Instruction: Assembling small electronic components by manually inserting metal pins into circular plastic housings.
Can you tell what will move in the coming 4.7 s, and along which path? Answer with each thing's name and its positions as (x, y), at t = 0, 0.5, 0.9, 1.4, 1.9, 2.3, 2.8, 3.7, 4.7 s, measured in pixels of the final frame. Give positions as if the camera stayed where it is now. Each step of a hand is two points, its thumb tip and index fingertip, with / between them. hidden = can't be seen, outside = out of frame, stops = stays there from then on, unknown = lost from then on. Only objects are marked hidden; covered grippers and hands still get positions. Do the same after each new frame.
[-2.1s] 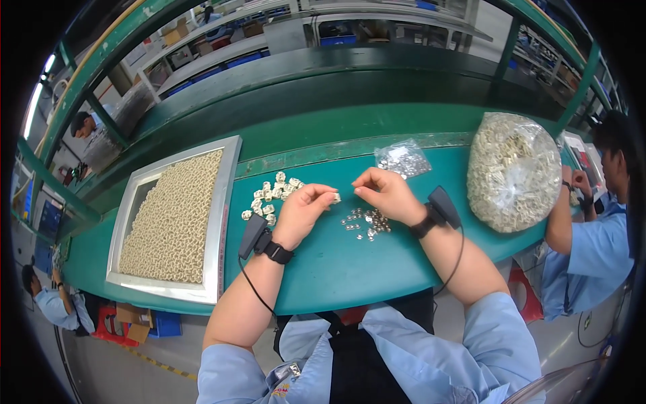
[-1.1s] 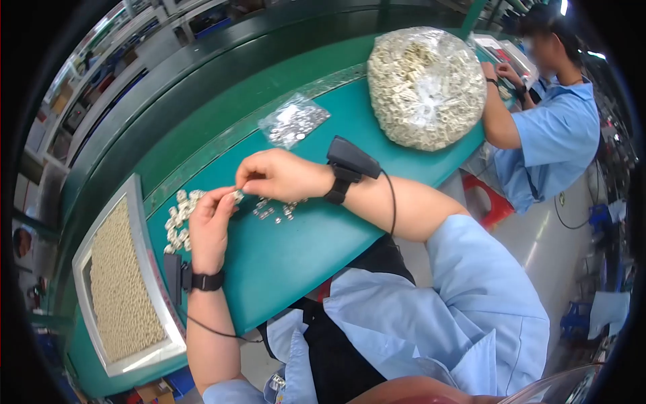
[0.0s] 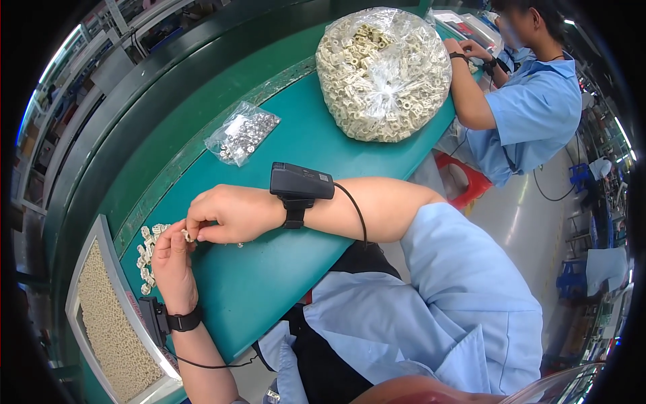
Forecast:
cream plastic housing: (188, 235) (188, 238) (187, 232) (191, 224) (197, 222) (199, 225) (200, 227) (203, 234) (198, 224)
left hand: (175, 230)/(184, 224) (178, 234)/(181, 231) (181, 231)/(184, 218) (190, 230)/(187, 216) (196, 227)/(193, 214) (197, 229)/(196, 217) (197, 229)/(196, 217) (208, 243)/(194, 219) (202, 232)/(197, 215)
right hand: (205, 239)/(200, 239) (203, 237)/(198, 236) (202, 235)/(198, 233) (201, 224)/(195, 220) (205, 215)/(201, 211) (205, 222)/(205, 217) (203, 225)/(207, 222) (206, 224)/(207, 217) (208, 218)/(201, 224)

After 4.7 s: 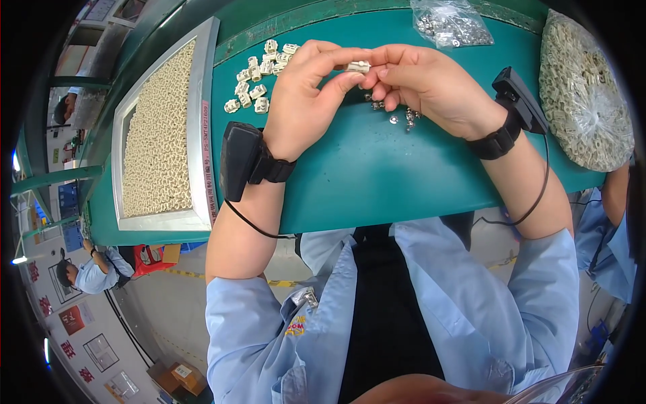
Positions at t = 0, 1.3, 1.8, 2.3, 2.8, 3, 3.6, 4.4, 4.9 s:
cream plastic housing: (358, 68) hidden (360, 68) (364, 70) (366, 71) (363, 69) (361, 65) (372, 75) (370, 79)
small round metal pin: hidden (427, 135) (424, 134) hidden hidden hidden (394, 78) hidden hidden
right hand: (377, 69)/(358, 70) (445, 131)/(445, 118) (442, 131)/(439, 119) (443, 130)/(437, 122) (438, 124)/(435, 117) (431, 118)/(427, 112) (409, 83)/(404, 81) (389, 76)/(377, 59) (385, 82)/(374, 72)

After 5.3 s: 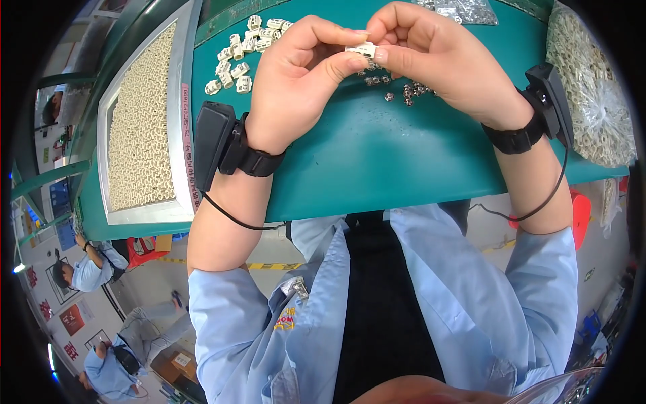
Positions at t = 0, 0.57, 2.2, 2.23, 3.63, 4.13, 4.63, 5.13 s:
cream plastic housing: (362, 50) (368, 50) (377, 36) (377, 35) hidden hidden hidden hidden
left hand: (363, 60)/(362, 42) (369, 61)/(364, 42) (381, 61)/(391, 25) (380, 57)/(388, 24) (116, 170)/(112, 165) (113, 198)/(111, 197) (105, 173)/(101, 173) (112, 156)/(111, 153)
right hand: (379, 54)/(371, 47) (382, 51)/(378, 46) (397, 40)/(400, 36) (396, 38)/(399, 35) (384, 33)/(385, 33) (397, 20)/(396, 22) (408, 11)/(407, 11) (422, 7)/(418, 7)

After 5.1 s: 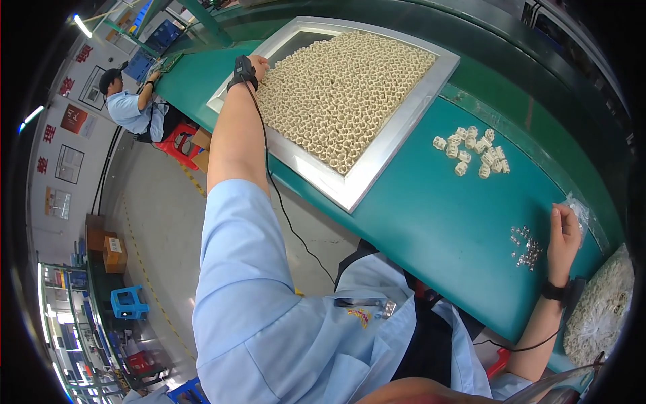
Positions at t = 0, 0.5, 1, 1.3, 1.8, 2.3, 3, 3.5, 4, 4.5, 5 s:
cream plastic housing: hidden hidden hidden hidden (531, 193) (527, 200) (533, 215) (539, 205) (540, 198) (535, 213) (535, 217)
small round metal pin: hidden hidden (513, 252) (513, 252) (513, 252) (514, 252) hidden hidden (548, 227) (545, 223) hidden
left hand: (266, 64)/(266, 60) (262, 57)/(261, 56) (448, 170)/(454, 154) (482, 173)/(479, 155) (529, 200)/(529, 188) (527, 199)/(528, 193) (531, 218)/(537, 214) (538, 196)/(540, 202) (533, 190)/(535, 201) (532, 212)/(535, 205) (531, 213)/(535, 209)
right hand: (556, 212)/(554, 208) (556, 212)/(552, 209) (552, 205)/(549, 202) (554, 207)/(551, 204) (540, 215)/(541, 210) (520, 251)/(523, 245) (514, 252)/(520, 250) (541, 231)/(547, 227) (543, 228)/(549, 225) (546, 223)/(541, 223) (541, 225)/(539, 226)

